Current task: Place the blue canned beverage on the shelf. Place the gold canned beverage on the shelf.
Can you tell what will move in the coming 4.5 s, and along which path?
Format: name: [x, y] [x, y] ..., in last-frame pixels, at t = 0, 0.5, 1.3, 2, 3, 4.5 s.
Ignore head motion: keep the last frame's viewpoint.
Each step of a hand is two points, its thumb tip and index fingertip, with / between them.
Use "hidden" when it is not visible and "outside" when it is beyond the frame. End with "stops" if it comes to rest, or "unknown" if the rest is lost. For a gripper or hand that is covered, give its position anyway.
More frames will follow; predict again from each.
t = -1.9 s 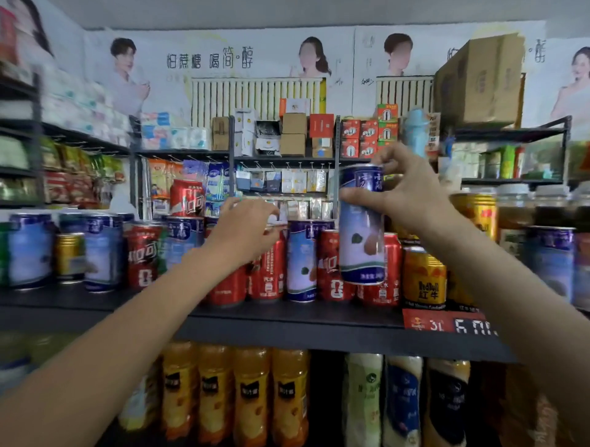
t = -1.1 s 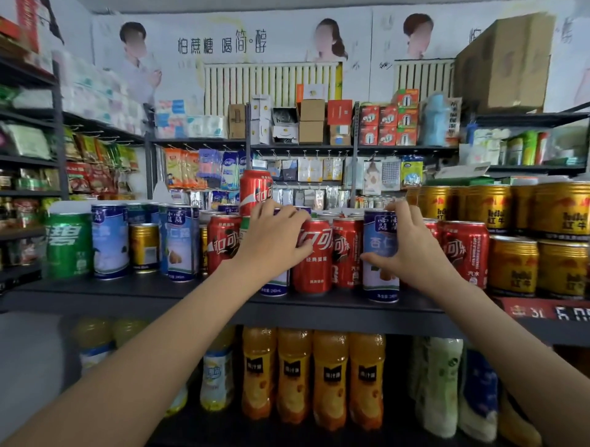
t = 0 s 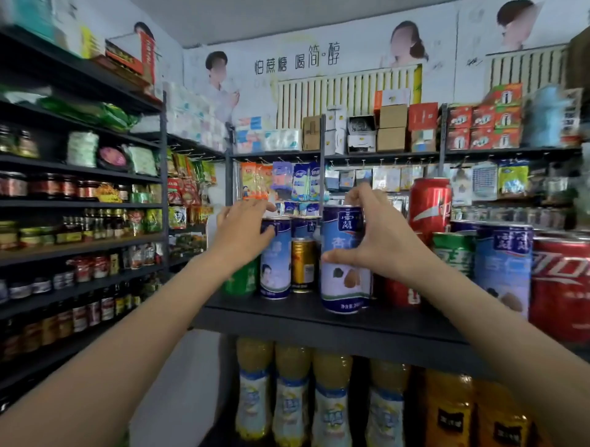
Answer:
blue almond drink can: [345, 260] [291, 264] [261, 265] [254, 265] [272, 266] [272, 266]
gold Red Bull can: [303, 265] [303, 265] [302, 266] [304, 275] [402, 200] outside
left hand: [271, 223]/[275, 204] [280, 220]/[286, 201] [277, 237]/[272, 210] [269, 238]/[267, 215] [398, 230]/[399, 195] outside
right hand: [319, 256]/[343, 203] [269, 259]/[291, 214] [315, 242]/[307, 241] [305, 250]/[307, 248] [397, 182]/[420, 160] outside

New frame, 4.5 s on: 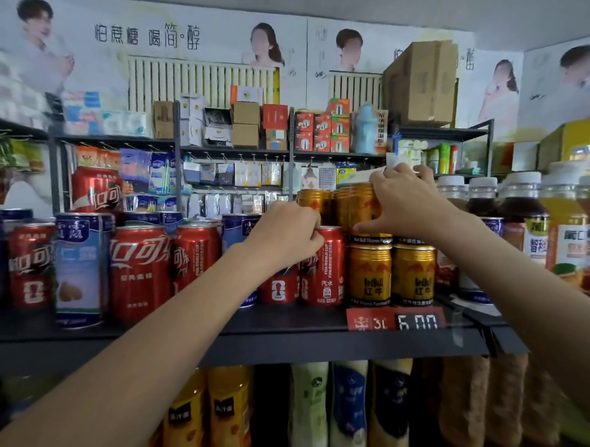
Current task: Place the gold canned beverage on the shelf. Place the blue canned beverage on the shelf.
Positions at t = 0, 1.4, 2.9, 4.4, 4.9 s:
blue almond drink can: [240, 253] [212, 241] outside outside outside
left hand: [321, 224]/[319, 226] [198, 255]/[179, 178] outside outside outside
right hand: [347, 225]/[369, 186] [176, 232]/[201, 184] outside outside outside

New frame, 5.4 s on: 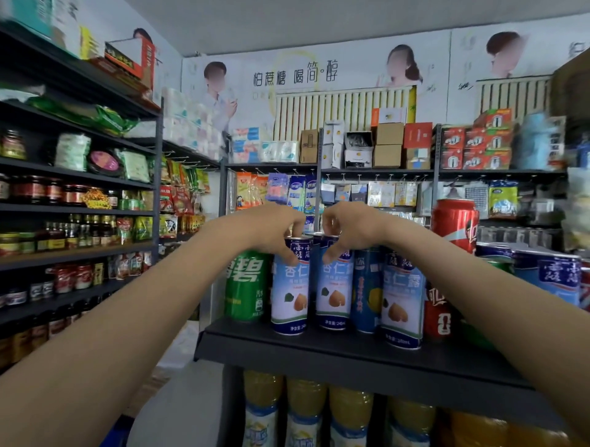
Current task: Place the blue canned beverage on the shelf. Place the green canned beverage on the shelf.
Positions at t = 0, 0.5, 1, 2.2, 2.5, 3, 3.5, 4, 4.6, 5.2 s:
blue almond drink can: [403, 300] [403, 300] [402, 296] [325, 288] stops
blue can with lemon picture: [367, 288] [367, 288] [367, 288] [367, 287] [465, 239] outside outside [459, 184] [258, 182] [246, 273]
green Sprite can: [247, 285] [247, 285] [247, 285] [247, 285] [247, 285] [247, 285] [247, 285] [247, 285] [228, 274] [175, 260]
left hand: [299, 263]/[294, 239] [299, 264]/[295, 237] [300, 263]/[299, 237] [343, 236]/[346, 224] [379, 221]/[385, 211] [577, 241]/[558, 251] [589, 247]/[579, 249] [325, 203]/[334, 197] [247, 258]/[230, 234] [206, 238]/[188, 214]
right hand: [320, 261]/[326, 234] [313, 254]/[321, 236] [374, 263]/[389, 239] [349, 255]/[372, 235] [447, 199]/[479, 175] outside outside [439, 144]/[456, 122] [254, 150]/[285, 140] [231, 251]/[257, 229]

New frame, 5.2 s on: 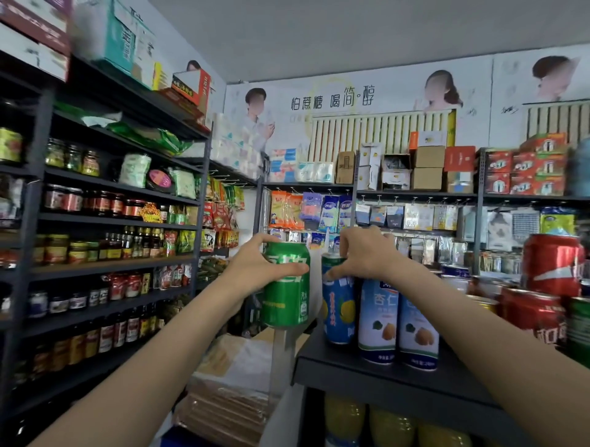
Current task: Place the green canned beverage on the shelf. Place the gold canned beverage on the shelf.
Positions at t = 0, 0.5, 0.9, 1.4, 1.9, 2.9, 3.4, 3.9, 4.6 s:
green Sprite can: [285, 284] [337, 255] [562, 272] outside [493, 338] [462, 329] [455, 327] stops
gold Red Bull can: [477, 328] [477, 328] [477, 328] [477, 328] [481, 316] [487, 290] outside outside outside
left hand: [309, 264]/[285, 238] [361, 228]/[330, 210] [532, 233]/[494, 209] [542, 283]/[556, 271] [501, 298]/[498, 287] [486, 308]/[467, 287] outside outside outside
right hand: [322, 276]/[345, 255] [353, 261]/[345, 206] [530, 290]/[558, 217] outside [495, 329]/[494, 288] [476, 276]/[468, 259] outside outside outside

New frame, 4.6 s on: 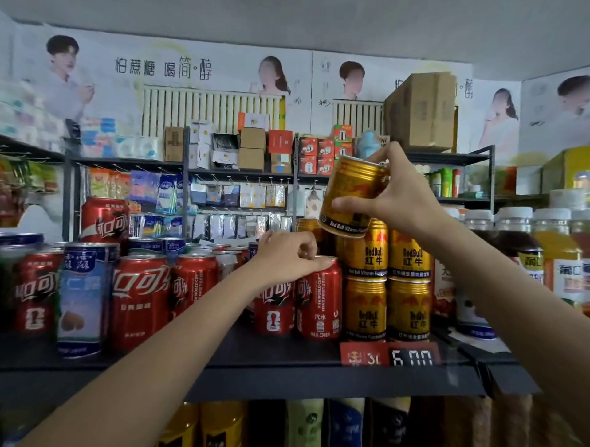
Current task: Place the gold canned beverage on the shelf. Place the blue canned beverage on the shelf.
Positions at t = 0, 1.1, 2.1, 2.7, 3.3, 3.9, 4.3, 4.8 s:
gold Red Bull can: [351, 196] [317, 307] hidden [316, 310] [316, 310] [316, 310] [316, 310] hidden
red Coca-Cola can: [319, 299] [232, 304] [231, 303] [227, 304] [222, 301] [226, 301] [217, 300] hidden
red Coca-Cola can: [274, 300] [274, 300] [277, 294] [283, 248] [278, 300] [280, 300] [280, 300] hidden
blue almond drink can: [262, 265] [262, 265] [262, 265] [262, 265] [262, 265] [259, 248] [148, 161] outside
left hand: [337, 259]/[316, 262] [259, 279]/[241, 261] [256, 295]/[254, 248] [254, 293]/[249, 249] [235, 269]/[235, 255] [234, 271]/[234, 261] [158, 177]/[144, 145] outside
right hand: [331, 198]/[365, 160] [295, 313]/[317, 264] [255, 304]/[270, 242] [265, 252]/[286, 212] [255, 301]/[274, 257] [250, 250]/[256, 237] [130, 120]/[151, 105] outside

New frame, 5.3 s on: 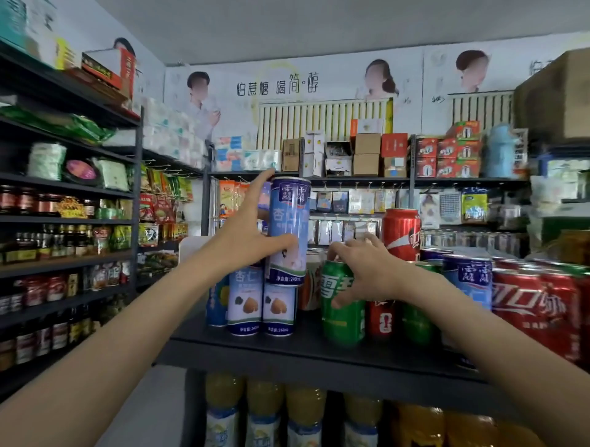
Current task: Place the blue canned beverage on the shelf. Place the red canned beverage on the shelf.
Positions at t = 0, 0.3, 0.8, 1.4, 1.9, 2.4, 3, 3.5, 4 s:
green Sprite can: [343, 303] [351, 306] [349, 303] [349, 303] [349, 304] [333, 301] stops
blue almond drink can: [288, 230] [317, 247] [310, 273] [308, 286] [310, 295] [310, 295] [310, 295] hidden hidden
red Coca-Cola can with white ribbon: [401, 234] [401, 234] [401, 234] [401, 234] [401, 236] [401, 222] [387, 207] [395, 212] [382, 303]
left hand: [299, 231]/[277, 165] [327, 257]/[319, 195] [322, 275]/[307, 232] [320, 252]/[322, 225] [369, 290]/[368, 265] [349, 285]/[353, 260] [339, 288]/[348, 261] [365, 271]/[359, 256] [354, 274]/[348, 262]
right hand: [327, 300]/[324, 245] [332, 268]/[331, 210] [311, 251]/[320, 234] [346, 224]/[336, 220] [393, 231]/[401, 213] [389, 207]/[405, 188] [378, 185]/[401, 164] [386, 188]/[409, 170] [361, 285]/[381, 256]

